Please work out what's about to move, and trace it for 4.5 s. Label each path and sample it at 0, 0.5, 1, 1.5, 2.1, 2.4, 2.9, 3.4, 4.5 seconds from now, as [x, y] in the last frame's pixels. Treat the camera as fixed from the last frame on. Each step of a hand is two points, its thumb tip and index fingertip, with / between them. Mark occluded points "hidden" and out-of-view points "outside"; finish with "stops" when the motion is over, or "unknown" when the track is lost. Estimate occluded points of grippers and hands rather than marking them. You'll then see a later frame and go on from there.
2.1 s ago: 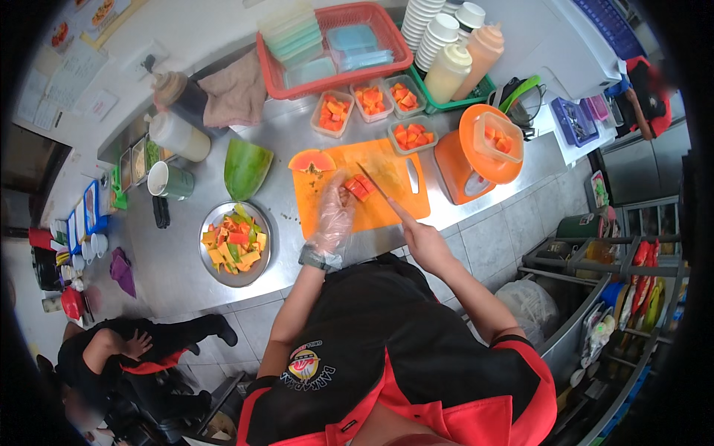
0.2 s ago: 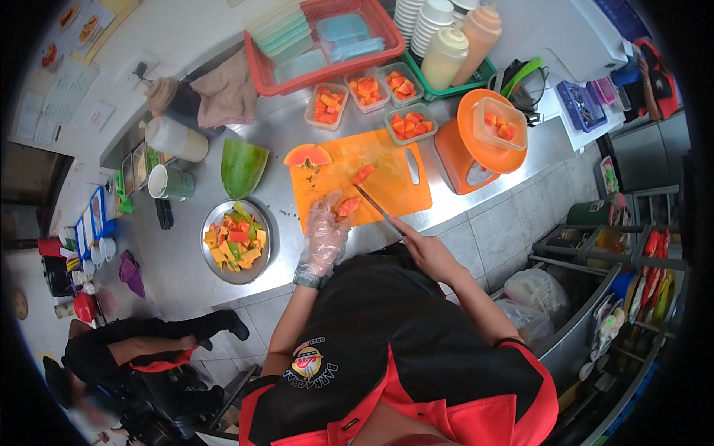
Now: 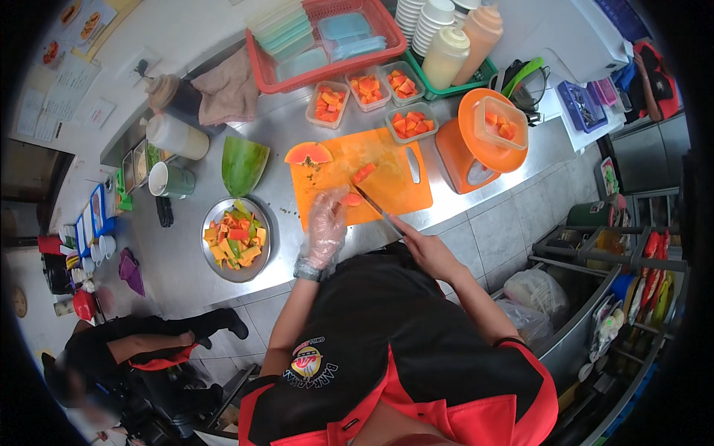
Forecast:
large kitchen knife: [386, 216] [387, 215] [383, 216] [378, 215] [383, 219] [384, 219] [374, 211] [372, 213] [399, 209]
peeled papaya strip: [350, 200] [348, 196] [346, 196] [344, 192] [344, 191] [338, 188] [345, 194] [346, 193] [350, 192]
left hand: [343, 207]/[341, 190] [358, 199]/[345, 179] [353, 205]/[336, 186] [350, 201]/[332, 178] [353, 191]/[342, 174] [352, 188]/[342, 177] [324, 194]/[326, 185] [332, 195]/[335, 186] [352, 202]/[353, 182]
right hand: [405, 243]/[393, 216] [406, 239]/[394, 214] [401, 241]/[391, 213] [397, 242]/[383, 216] [398, 234]/[389, 210] [399, 235]/[390, 212] [394, 236]/[380, 210] [391, 238]/[380, 210] [418, 238]/[406, 210]

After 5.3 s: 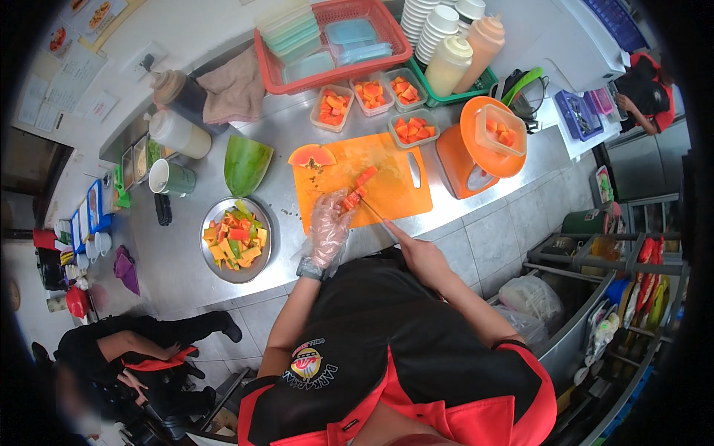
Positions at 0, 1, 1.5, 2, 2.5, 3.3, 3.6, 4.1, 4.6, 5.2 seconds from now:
large kitchen knife: [382, 220] [390, 212] [386, 228] [444, 194] [539, 212] [395, 193] [389, 195] [385, 199] [392, 199] [401, 207]
peeled papaya strip: [351, 200] [355, 197] [351, 196] [409, 133] [506, 129] hidden hidden hidden hidden hidden
left hand: [352, 214]/[345, 192] [355, 207]/[350, 182] [355, 202]/[353, 180] [414, 146]/[416, 121] [500, 133]/[517, 122] [356, 179]/[350, 167] [357, 186]/[352, 179] [344, 185]/[341, 177] [356, 187]/[354, 166] [367, 171]/[370, 152]
right hand: [400, 245]/[390, 219] [407, 242]/[398, 212] [398, 243]/[388, 220] [454, 218]/[450, 182] [536, 227]/[546, 204] [409, 221]/[401, 192] [405, 223]/[395, 194] [403, 228]/[391, 197] [408, 224]/[399, 194] [412, 220]/[402, 193]

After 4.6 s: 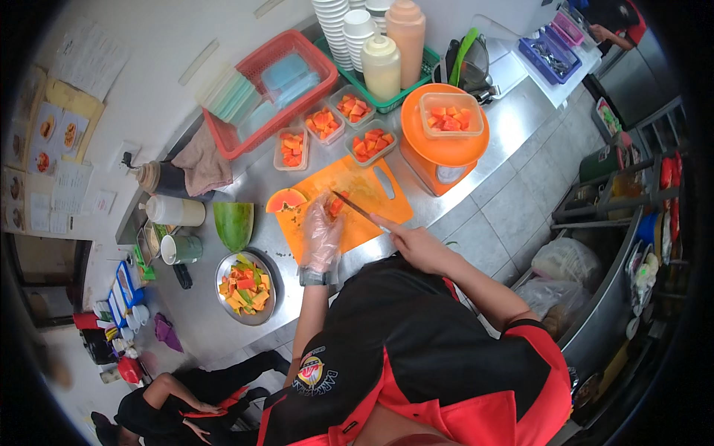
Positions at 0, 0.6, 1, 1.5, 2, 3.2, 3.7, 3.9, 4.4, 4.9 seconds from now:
large kitchen knife: [369, 217] [379, 223] [479, 175] [513, 192] [421, 188] [321, 209] [328, 215] [330, 218] [305, 233] [264, 309]
peeled papaya strip: [337, 204] [334, 194] [440, 98] hidden hidden hidden hidden hidden hidden hidden
papaya wedge: [286, 200] [286, 200] [286, 200] [286, 200] [286, 200] [294, 208] [296, 207] [293, 212] [244, 275] [244, 300]
left hand: [339, 214]/[331, 195] [340, 197]/[338, 179] [439, 110]/[447, 91] [420, 92]/[426, 82] [267, 212]/[257, 203] [300, 217]/[289, 206] [308, 217]/[289, 195] [306, 218]/[287, 196] [243, 287]/[244, 249] [235, 307]/[234, 283]
right hand: [391, 237]/[374, 211] [392, 233]/[378, 209] [487, 202]/[485, 165] [517, 214]/[518, 182] [441, 206]/[426, 176] [352, 226]/[329, 207] [347, 224]/[327, 207] [345, 226]/[330, 210] [317, 238]/[303, 221] [280, 310]/[252, 280]

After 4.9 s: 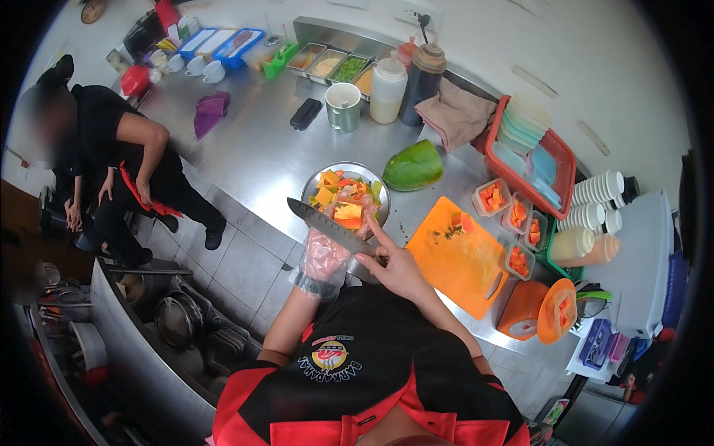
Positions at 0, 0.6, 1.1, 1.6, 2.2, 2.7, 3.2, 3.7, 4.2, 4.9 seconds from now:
large kitchen knife: [348, 240] [332, 230] [327, 231] [333, 225] [330, 227] [339, 215] [356, 198] [364, 192] [319, 231] [328, 218]
papaya wedge: [348, 215] [338, 210] [339, 212] [341, 214] [338, 214] [334, 219] [318, 216] [319, 215] [325, 213] [329, 215]
left hand: [325, 203]/[351, 190] [310, 205]/[339, 194] [314, 202]/[344, 194] [327, 209]/[345, 198] [326, 209]/[344, 199] [324, 205]/[344, 200] [294, 204]/[318, 202] [295, 203]/[319, 202] [292, 208]/[331, 195] [308, 211]/[328, 196]
right hand: [359, 259]/[372, 215] [339, 248]/[363, 200] [336, 250]/[361, 200] [339, 244]/[357, 202] [337, 246]/[354, 204] [345, 235]/[354, 208] [362, 225]/[364, 200] [369, 220]/[371, 191] [329, 248]/[345, 200] [335, 237]/[347, 200]

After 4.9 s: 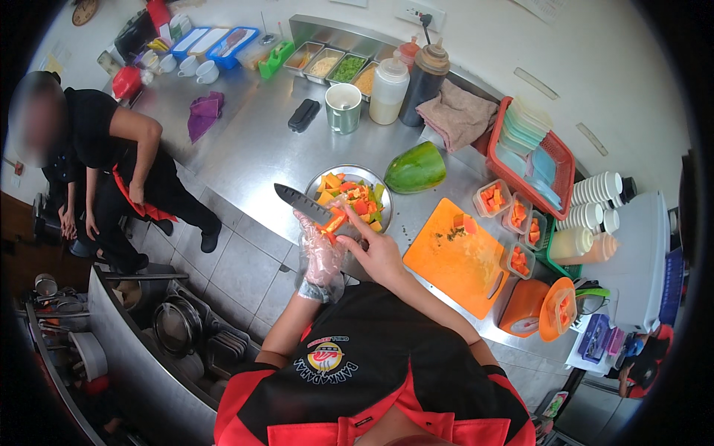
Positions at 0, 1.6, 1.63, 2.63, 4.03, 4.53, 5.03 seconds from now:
large kitchen knife: [331, 223] [337, 225] [336, 225] [330, 230] [374, 196] [362, 201] [334, 229]
papaya wedge: [334, 221] [340, 209] [339, 209] [332, 210] [317, 212] [331, 215] [336, 212]
left hand: [311, 216]/[330, 200] [317, 196]/[338, 185] [315, 196]/[336, 185] [307, 199]/[338, 190] [288, 199]/[316, 199] [306, 195]/[337, 195] [313, 196]/[340, 188]
right hand: [339, 242]/[350, 204] [345, 245]/[350, 209] [345, 245]/[351, 209] [337, 247]/[345, 209] [373, 221]/[369, 198] [368, 222]/[369, 194] [342, 244]/[354, 202]

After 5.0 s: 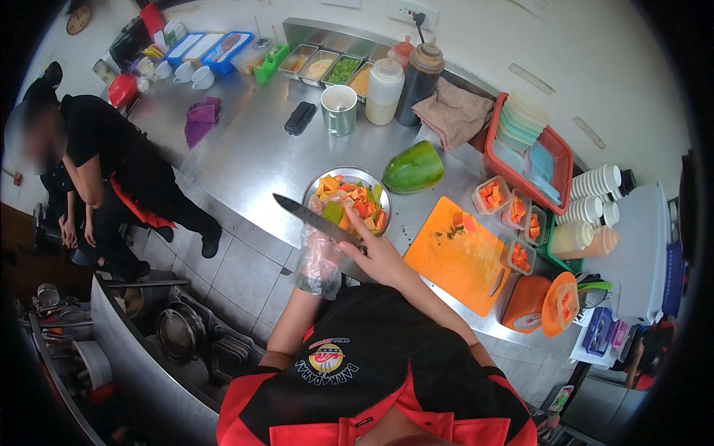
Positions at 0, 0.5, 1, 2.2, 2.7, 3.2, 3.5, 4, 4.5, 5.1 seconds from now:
large kitchen knife: [334, 231] [331, 234] [332, 232] [353, 204] [340, 218] [330, 230] [340, 215] [378, 184] [493, 235] [501, 270]
papaya wedge: [335, 214] [336, 215] [335, 217] [334, 224] [332, 228] [335, 222] [337, 229] [321, 223] [385, 246] [448, 266]
left hand: [311, 198]/[338, 190] [316, 198]/[346, 190] [315, 197]/[343, 192] [308, 201]/[339, 195] [311, 205]/[340, 201] [327, 212]/[340, 202] [335, 219]/[343, 199] [297, 205]/[320, 200] [438, 271]/[455, 254] [458, 227]/[464, 215]
right hand: [342, 245]/[352, 203] [339, 249]/[345, 208] [340, 247]/[344, 208] [358, 223]/[363, 198] [350, 232]/[357, 194] [339, 246]/[344, 207] [348, 235]/[355, 198] [376, 210]/[374, 182] [482, 255]/[502, 235] [488, 286]/[509, 271]

